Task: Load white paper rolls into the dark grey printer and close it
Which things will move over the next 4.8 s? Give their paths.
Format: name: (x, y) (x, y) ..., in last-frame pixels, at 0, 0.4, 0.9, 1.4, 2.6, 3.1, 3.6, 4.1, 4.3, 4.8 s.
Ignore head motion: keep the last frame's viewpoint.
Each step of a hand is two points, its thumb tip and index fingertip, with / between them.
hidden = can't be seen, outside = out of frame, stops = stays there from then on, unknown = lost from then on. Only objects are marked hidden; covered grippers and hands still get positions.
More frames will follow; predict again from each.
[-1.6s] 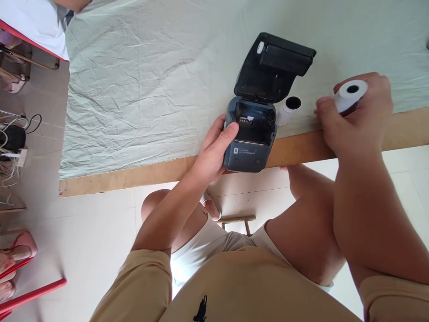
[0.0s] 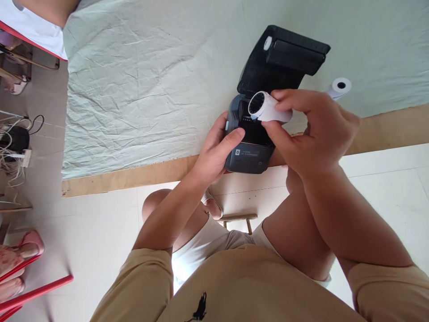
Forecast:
white paper roll with wide black core: (269, 108) (255, 125) (255, 132) hidden hidden (256, 128) (257, 135) (283, 111) (294, 102) (288, 110)
left hand: (246, 117)/(245, 115) (242, 114)/(246, 118) (252, 136)/(241, 109) (253, 143)/(238, 103) (217, 106)/(234, 125) (229, 108)/(244, 119) (241, 110)/(247, 119) (232, 111)/(242, 120) (232, 109)/(243, 121) (232, 107)/(242, 123)
right hand: (265, 118)/(261, 115) (266, 122)/(257, 137) (286, 131)/(284, 118) (272, 129)/(271, 95) (252, 147)/(267, 100) (295, 112)/(306, 110) (255, 138)/(250, 123) unknown

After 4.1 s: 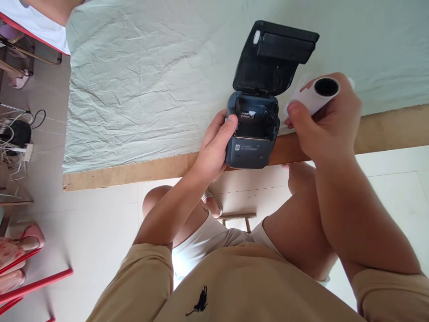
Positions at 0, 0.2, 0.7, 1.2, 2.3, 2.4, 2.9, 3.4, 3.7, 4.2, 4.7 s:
white paper roll with narrow core: (351, 84) (351, 84) (351, 84) (326, 96) hidden hidden hidden hidden hidden hidden hidden
white paper roll with wide black core: (285, 108) (297, 99) (290, 102) stops
left hand: (234, 108)/(243, 118) (234, 105)/(244, 118) (234, 104)/(243, 120) (235, 106)/(243, 117) (251, 151)/(232, 93) (249, 148)/(235, 96) (250, 118)/(247, 116) (252, 119)/(253, 118) (252, 116)/(253, 116) (263, 112)/(248, 115) unknown

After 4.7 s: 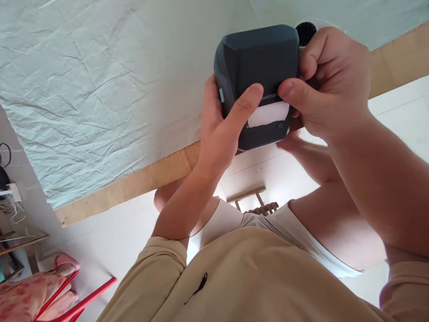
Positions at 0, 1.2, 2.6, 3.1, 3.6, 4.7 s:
dark grey portable printer: (257, 86) (251, 93) (254, 93) (255, 92) (246, 98) (244, 97)
white paper roll with narrow core: hidden hidden (271, 79) outside outside outside
white paper roll with wide black core: (306, 35) (306, 35) (306, 35) (306, 35) (295, 50) (243, 76)
right hand: (279, 104)/(312, 79) (246, 91)/(305, 73) (283, 99)/(264, 83) (326, 29)/(337, 14) (280, 81)/(281, 30) (250, 108)/(254, 119)

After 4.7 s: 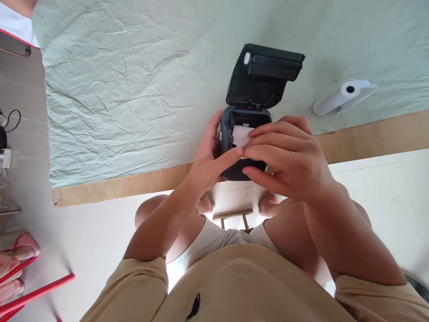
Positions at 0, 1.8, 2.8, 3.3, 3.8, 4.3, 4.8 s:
dark grey portable printer: (245, 140) (248, 141) (251, 148) (248, 140) stops
white paper roll with narrow core: (339, 98) (339, 98) (339, 98) (339, 98) (339, 98) (328, 104) (330, 107)
white paper roll with wide black core: (244, 137) hidden (267, 151) (309, 117) (288, 118) stops
left hand: (237, 144)/(228, 112) (206, 116)/(233, 131) (237, 144)/(249, 135) (235, 133)/(244, 131) (237, 130)/(242, 137) (241, 135)/(239, 138) (240, 136)/(237, 136)
right hand: (246, 154)/(248, 161) (254, 157)/(265, 109) (272, 160)/(260, 141) (277, 128)/(286, 117) (319, 96)/(349, 72) (308, 124)/(316, 91) (312, 118)/(328, 76)

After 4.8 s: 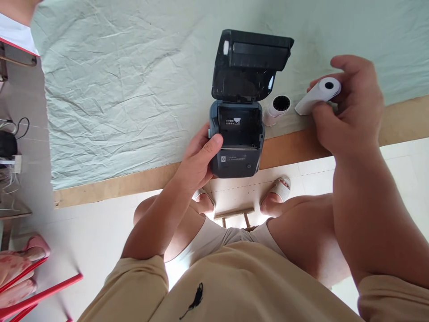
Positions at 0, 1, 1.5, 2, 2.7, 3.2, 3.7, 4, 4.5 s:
white paper roll with narrow core: (318, 96) (241, 132) (236, 145) hidden hidden (243, 145) (302, 112) (335, 93) (305, 101)
left hand: (226, 130)/(227, 132) (223, 130)/(231, 130) (239, 159)/(226, 119) (228, 144)/(228, 126) (201, 112)/(210, 144) (221, 129)/(232, 136) (216, 121)/(228, 133) (207, 120)/(226, 128) (206, 119)/(224, 128)
right hand: (306, 111)/(320, 66) (255, 128)/(242, 134) (267, 128)/(272, 84) (239, 149)/(274, 157) (241, 153)/(271, 142) (253, 136)/(245, 134) unknown

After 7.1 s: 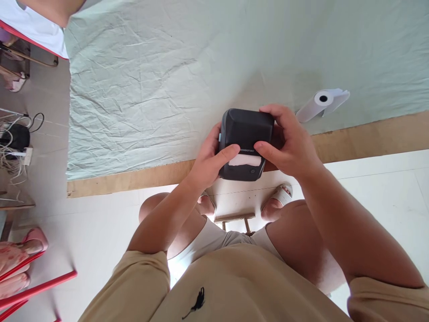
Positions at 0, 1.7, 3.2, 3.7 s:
white paper roll with narrow core: (315, 106) hidden (333, 96) (310, 110)
white paper roll with wide black core: hidden (310, 121) (274, 120) (274, 120)
left hand: (238, 143)/(237, 123) (233, 129)/(235, 127) stops
right hand: (249, 146)/(251, 117) (300, 120)/(282, 103) (318, 112)/(328, 83) (297, 122)/(297, 97)

